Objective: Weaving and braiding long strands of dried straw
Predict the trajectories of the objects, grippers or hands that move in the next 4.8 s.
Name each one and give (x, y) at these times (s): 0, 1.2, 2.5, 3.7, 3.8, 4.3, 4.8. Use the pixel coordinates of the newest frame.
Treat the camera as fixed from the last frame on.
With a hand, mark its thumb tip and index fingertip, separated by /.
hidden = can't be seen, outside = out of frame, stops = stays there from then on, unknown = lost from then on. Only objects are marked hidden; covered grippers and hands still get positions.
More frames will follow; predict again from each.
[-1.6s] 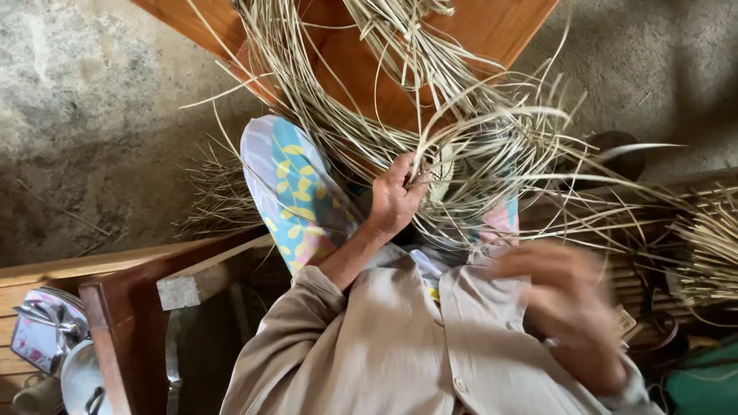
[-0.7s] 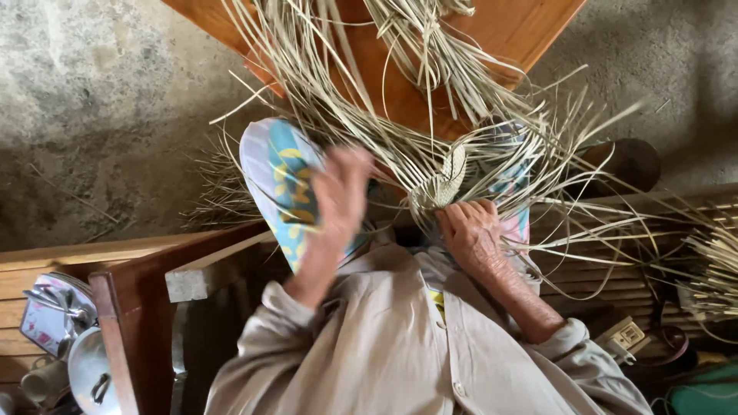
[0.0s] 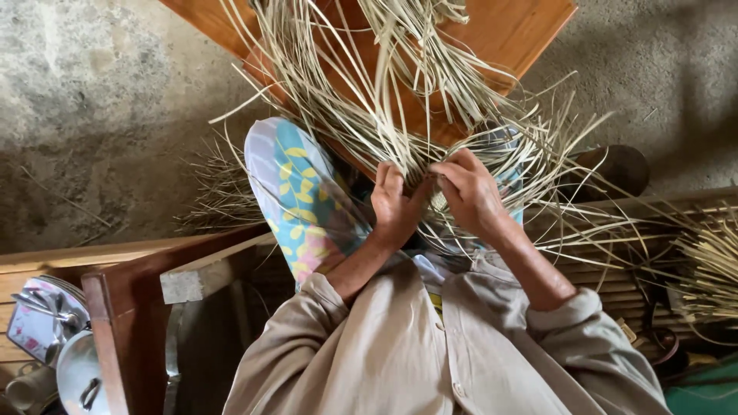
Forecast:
left hand: (431, 181)/(403, 175) (385, 174)/(390, 196) (418, 199)/(410, 199) (413, 201)/(419, 191) (415, 196)/(418, 186) (415, 186)/(420, 190) (421, 192)/(419, 193)
right hand: (436, 180)/(432, 170) (409, 212)/(400, 203) (458, 222)/(465, 209) (411, 191)/(409, 191) (410, 189)/(409, 192) (424, 195)/(422, 188) (417, 184)/(437, 190)

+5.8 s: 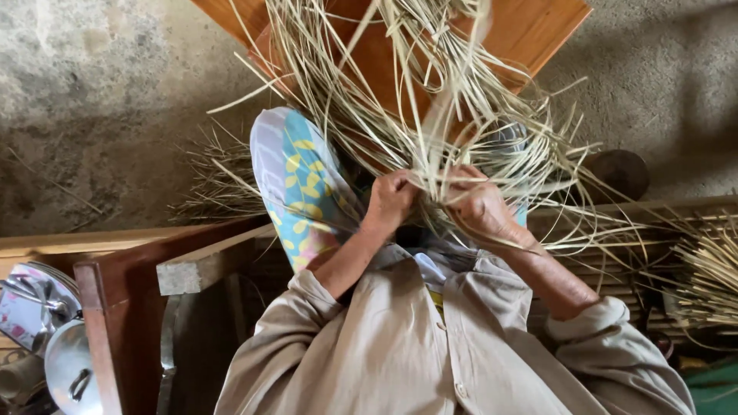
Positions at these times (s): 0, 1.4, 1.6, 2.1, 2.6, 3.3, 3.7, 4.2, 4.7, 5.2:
partly woven straw piece with long loose strands: (438, 190) (439, 198) (443, 197) (441, 200) (439, 198) (440, 190) (440, 193) (443, 186) (446, 179) (452, 184)
left hand: (426, 185)/(430, 189) (422, 185)/(425, 188) (424, 191)/(428, 189) (427, 190)/(429, 192) (421, 202)/(429, 198) (430, 187)/(425, 188) (431, 186)/(429, 191) (419, 188)/(422, 186) (430, 169)/(431, 175) (448, 178)/(447, 163)
right hand: (438, 209)/(446, 209) (443, 192)/(437, 187) (445, 183)/(454, 184) (435, 180)/(440, 179) (448, 190)/(447, 185) (446, 198)/(439, 193) (453, 175)/(453, 171) (437, 226)/(450, 196) (609, 209)/(606, 212) (447, 244)/(445, 220)

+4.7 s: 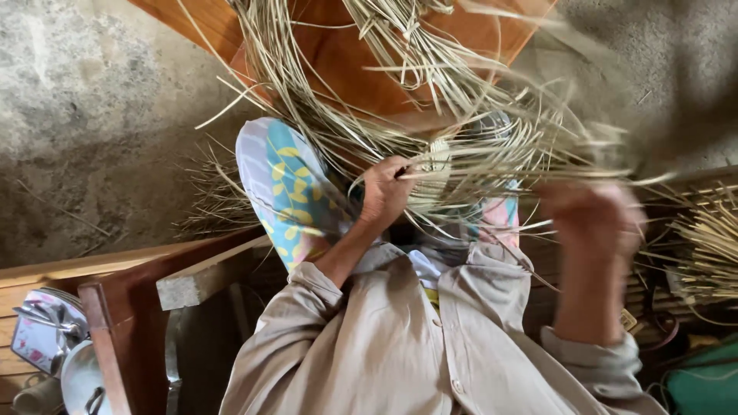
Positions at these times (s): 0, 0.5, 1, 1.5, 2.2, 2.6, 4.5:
partly woven straw piece with long loose strands: (430, 175) (436, 179) (424, 181) (422, 178) (412, 200) (421, 180) (419, 183)
left hand: (415, 167)/(417, 173) (432, 174)/(430, 160) (322, 99)/(318, 94) (353, 147)/(312, 122) (357, 39)/(271, 10) (281, 49)/(232, 30) (421, 100)/(416, 92)
right hand: (592, 192)/(588, 195) (435, 240)/(431, 217) (429, 215)/(434, 211) (410, 221)/(427, 208) (397, 243)/(405, 241) (412, 217)/(412, 215) unknown

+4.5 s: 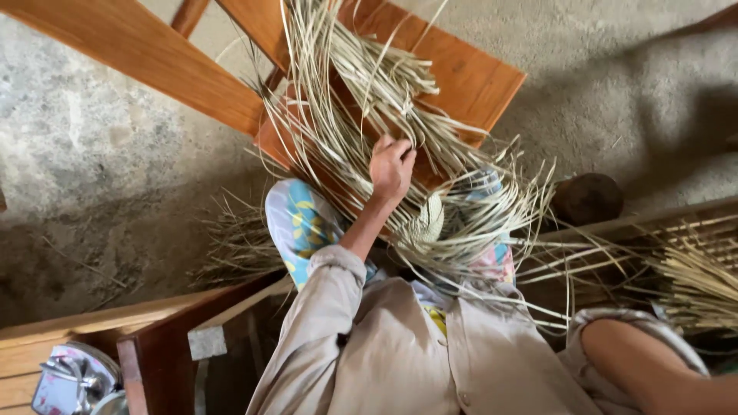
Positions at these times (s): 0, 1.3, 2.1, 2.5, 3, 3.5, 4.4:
single straw strand: (413, 144) (393, 151) (400, 157) (414, 152) (421, 165) (461, 116) (404, 179)
left hand: (414, 154)/(409, 148) (400, 162)/(396, 153) (395, 153)/(392, 152) (398, 154)/(396, 153) (395, 166)/(403, 149) (406, 177)/(421, 154) (343, 181)/(336, 175)

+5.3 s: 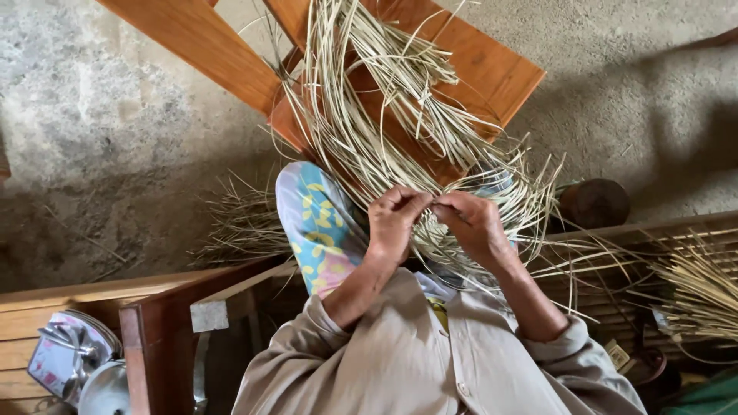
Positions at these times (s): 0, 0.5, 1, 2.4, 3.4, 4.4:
single straw strand: (434, 201) (446, 213) (458, 191) (422, 208) (444, 201) hidden
left hand: (433, 192)/(423, 196) (440, 221)/(439, 216) (365, 178)/(374, 188) (308, 117)/(312, 127) (435, 209)/(440, 193) (411, 225)/(411, 222)
right hand: (433, 212)/(430, 206) (447, 225)/(444, 220) (584, 220)/(571, 215) (588, 316)/(557, 310) (444, 217)/(441, 209) (418, 269)/(414, 230)

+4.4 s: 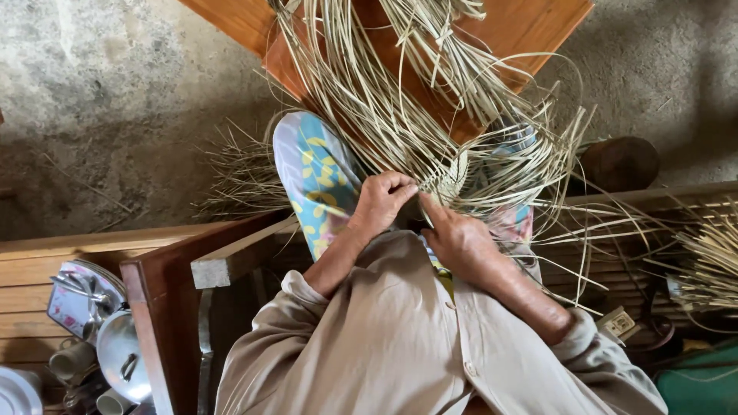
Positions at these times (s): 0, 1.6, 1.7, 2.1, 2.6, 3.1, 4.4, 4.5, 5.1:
partly woven straw piece with long loose strands: (444, 181) (436, 183) (433, 187) (427, 195) (427, 199) (430, 201) (437, 197) stops
left hand: (418, 187)/(418, 184) (398, 191)/(402, 193) (404, 189)/(405, 189) (409, 190)/(409, 186) (410, 189)/(409, 179) (413, 187)/(415, 191) (424, 187)/(425, 182) stops
right hand: (423, 234)/(421, 193) (597, 113)/(568, 98) (488, 161)/(484, 149) (418, 184)/(414, 170) (409, 178)/(421, 177) (424, 189)/(426, 188) (426, 177)/(437, 176) (423, 182)/(431, 176) (418, 180)/(432, 177)

